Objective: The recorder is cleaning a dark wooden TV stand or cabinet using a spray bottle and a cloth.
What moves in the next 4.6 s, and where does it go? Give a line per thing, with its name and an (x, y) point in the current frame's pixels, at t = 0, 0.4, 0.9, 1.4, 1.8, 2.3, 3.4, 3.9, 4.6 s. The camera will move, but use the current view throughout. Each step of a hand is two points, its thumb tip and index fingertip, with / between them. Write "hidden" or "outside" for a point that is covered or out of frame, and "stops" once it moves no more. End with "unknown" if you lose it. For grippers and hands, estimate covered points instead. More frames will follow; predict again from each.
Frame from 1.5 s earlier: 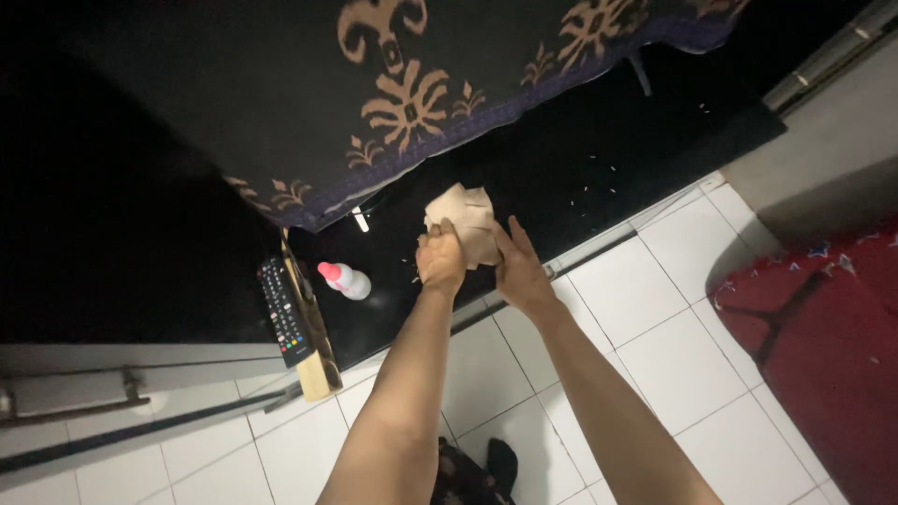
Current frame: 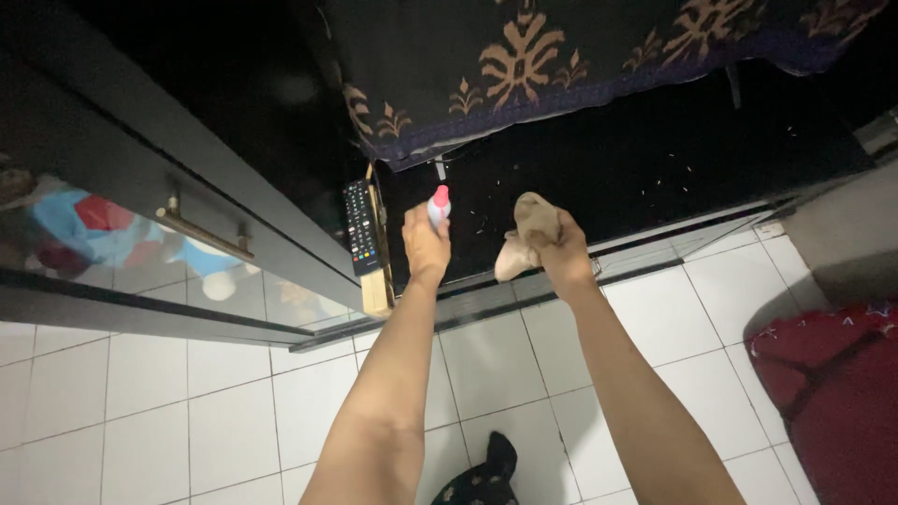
beige cleaning cloth: (530, 231) (540, 264) (578, 299) (708, 304) (799, 284) (836, 238) (768, 99) (756, 66) (723, 65)
white spray bottle with pink nozzle: (439, 210) (458, 223) (535, 279) (628, 330) (735, 293) (799, 246) (736, 135) (723, 134) (721, 127)
left hand: (445, 223)/(431, 203) (470, 231)/(454, 216) (548, 287)/(538, 257) (667, 338)/(651, 298) (751, 285)/(738, 282) (821, 220)/(789, 232) (738, 128)/(705, 137) (721, 124)/(690, 136) (719, 111)/(692, 127)
right hand: (529, 234)/(541, 211) (544, 219)/(538, 215) (558, 241)/(552, 215) (733, 283)/(695, 261) (792, 286)/(800, 263) (794, 245)/(805, 220) (751, 130)/(739, 104) (744, 79)/(739, 63) (722, 74)/(712, 62)

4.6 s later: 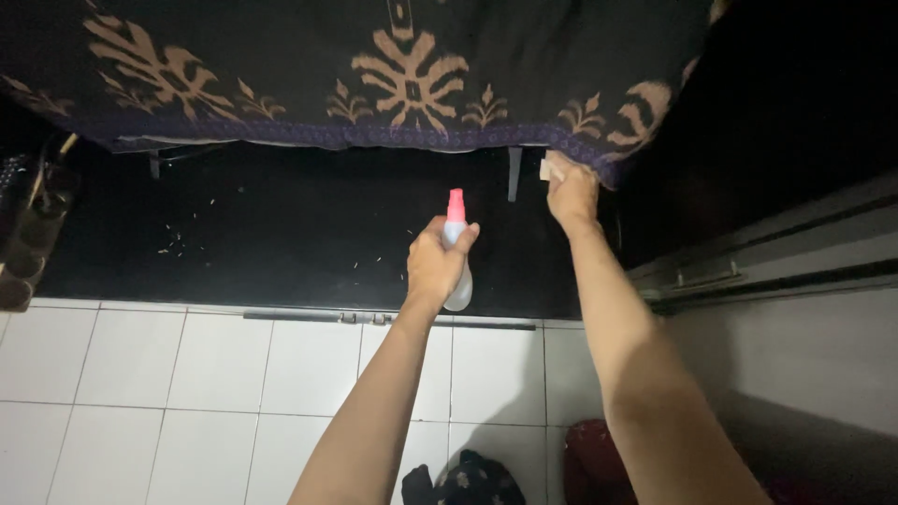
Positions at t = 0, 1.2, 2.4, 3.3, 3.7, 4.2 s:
beige cleaning cloth: (551, 168) (518, 258) (567, 182) (523, 225) (537, 175) (483, 212)
white spray bottle with pink nozzle: (456, 248) (432, 284) (486, 243) (443, 250) (440, 252) (403, 250)
left hand: (475, 226)/(460, 231) (449, 266)/(431, 264) (509, 230)/(485, 221) (462, 240)/(440, 232) (459, 241)/(439, 238) (420, 239)/(403, 236)
right hand: (557, 176)/(550, 159) (518, 290)/(507, 278) (570, 186)/(561, 174) (537, 239)/(520, 219) (541, 203)/(526, 176) (485, 246)/(469, 224)

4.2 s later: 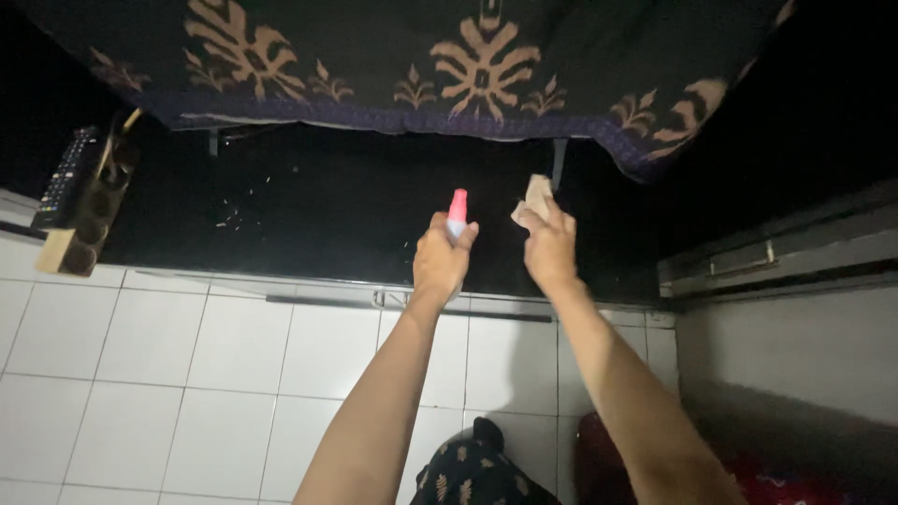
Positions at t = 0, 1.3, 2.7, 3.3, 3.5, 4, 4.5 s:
beige cleaning cloth: (533, 202) (422, 257) (359, 249) (307, 248) (335, 193) (261, 263) (211, 243)
white spray bottle with pink nozzle: (455, 236) (391, 281) (358, 280) (303, 287) (289, 291) (258, 292) (212, 284)
left hand: (475, 225)/(454, 222) (406, 268)/(385, 271) (366, 264)/(353, 271) (309, 270)/(299, 279) (293, 274)/(283, 285) (263, 274)/(256, 284) (217, 266)/(212, 280)
right hand: (532, 237)/(518, 214) (438, 285)/(428, 264) (378, 270)/(360, 265) (337, 267)/(320, 265) (350, 203)/(320, 202) (293, 269)/(277, 269) (241, 260)/(231, 261)

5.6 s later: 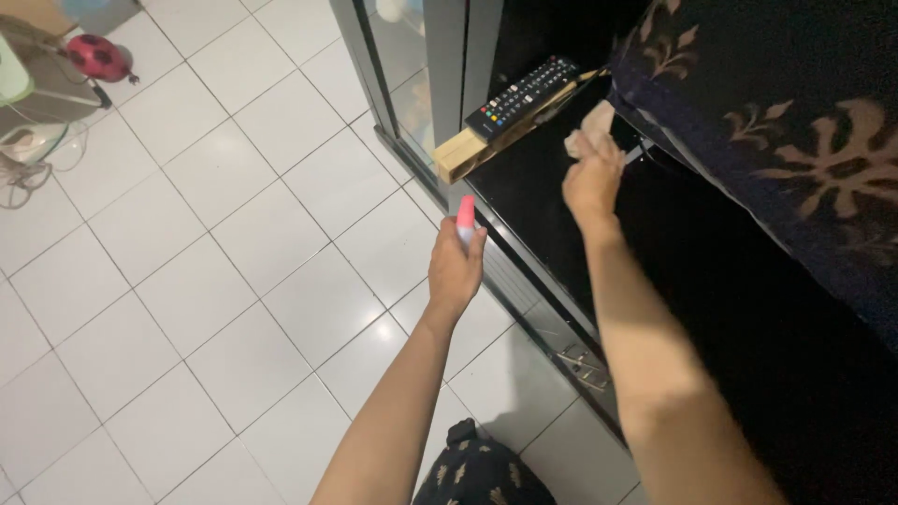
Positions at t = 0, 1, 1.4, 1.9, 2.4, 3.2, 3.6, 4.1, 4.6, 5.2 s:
beige cleaning cloth: (591, 130) (554, 273) (610, 368) (711, 445) (672, 492) (631, 390) (697, 394) (693, 403) (664, 387) (676, 383)
white spray bottle with pink nozzle: (464, 236) (498, 303) (579, 400) (589, 439) (608, 466) (589, 431) (567, 407) (545, 388) (521, 366) (516, 354)
left hand: (482, 229)/(461, 225) (518, 300)/(494, 279) (603, 399)/(569, 352) (618, 443)/(584, 400) (617, 480)/(611, 440) (601, 436)/(599, 405) (578, 412)/(574, 384) (558, 394)/(550, 364) (533, 373)/(523, 342) (527, 360)/(517, 331)
right hand: (580, 165)/(575, 137) (565, 306)/(557, 302) (628, 369)/(630, 343) (740, 447)/(728, 433) (682, 499)/(690, 473) (640, 420)/(644, 397) (696, 404)/(691, 396) (697, 401)/(686, 403) (671, 386)/(661, 372) (677, 383)/(678, 379)

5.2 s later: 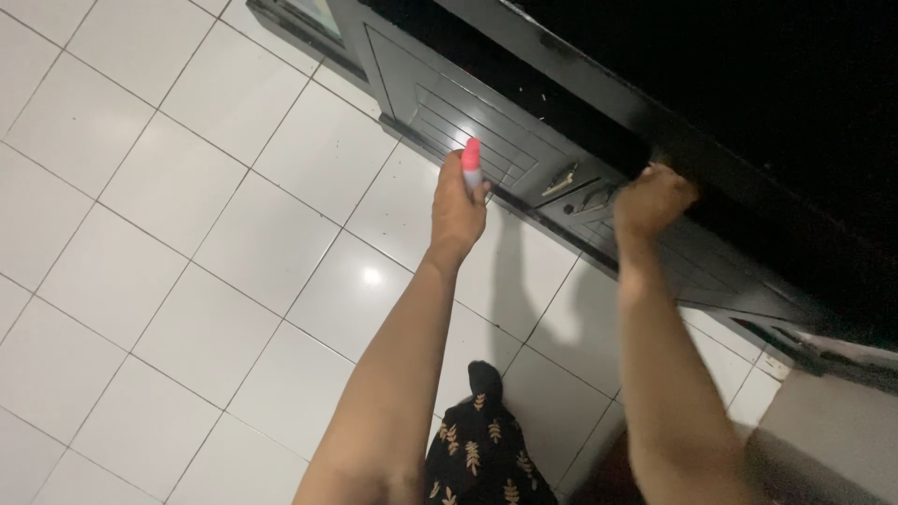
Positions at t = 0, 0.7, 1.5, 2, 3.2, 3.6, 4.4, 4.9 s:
beige cleaning cloth: (650, 174) (585, 139) (495, 90) (512, 104) (433, 205) (442, 319) (623, 277) (632, 418)
white spray bottle with pink nozzle: (473, 180) (448, 185) (406, 145) (402, 139) (380, 209) (536, 311) (720, 332) (813, 402)
left hand: (487, 182)/(467, 153) (461, 192)/(441, 164) (421, 154)/(403, 129) (416, 148)/(398, 115) (405, 211)/(378, 179) (583, 337)/(552, 274) (744, 365)/(700, 278) (776, 379)/(712, 386)
right hand: (650, 172)/(651, 170) (636, 170)/(649, 164) (495, 103)/(484, 78) (507, 108)/(510, 105) (455, 198)/(460, 183) (540, 294)/(522, 257) (766, 311)/(747, 265) outside

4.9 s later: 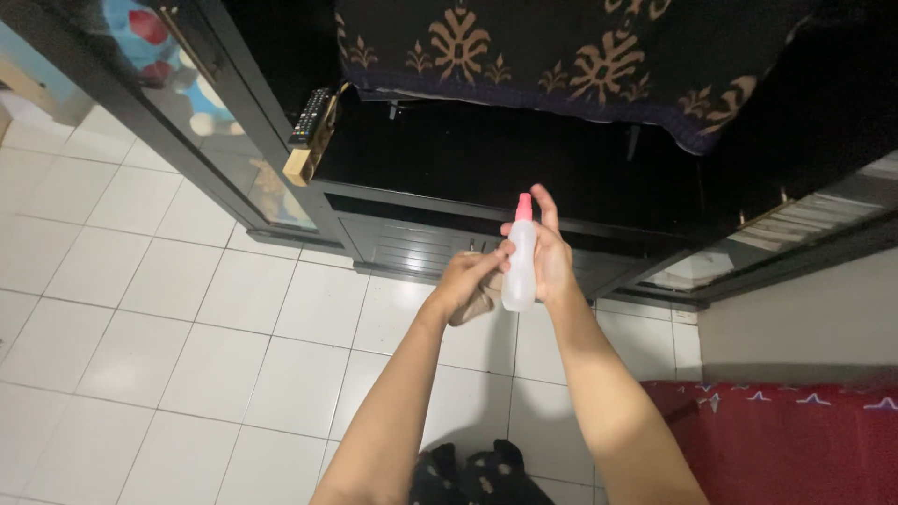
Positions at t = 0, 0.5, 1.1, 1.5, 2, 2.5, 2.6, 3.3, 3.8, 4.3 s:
beige cleaning cloth: (474, 297) (497, 300) (526, 296) (531, 245) (534, 224) (521, 221) (515, 222) (447, 223) (397, 200) (440, 214)
white spray bottle with pink nozzle: (521, 257) (546, 269) (599, 262) (673, 249) (678, 227) (606, 210) (588, 212) (512, 200) (456, 193) (530, 218)
left hand: (503, 253)/(503, 274) (547, 286)/(538, 285) (542, 291)/(558, 270) (524, 249)/(531, 224) (524, 236)/(533, 210) (517, 234)/(519, 207) (523, 232)/(512, 209) (444, 229)/(439, 206) (394, 207)/(393, 185) (437, 212)/(438, 192)
right hand: (529, 226)/(537, 186) (542, 243)/(548, 202) (588, 243)/(624, 201) (667, 238)/(698, 202) (676, 209)/(713, 181) (599, 194)/(624, 160) (580, 197)/(599, 163) (502, 180)/(516, 146) (446, 177)/(458, 142) (528, 201)/(556, 173)

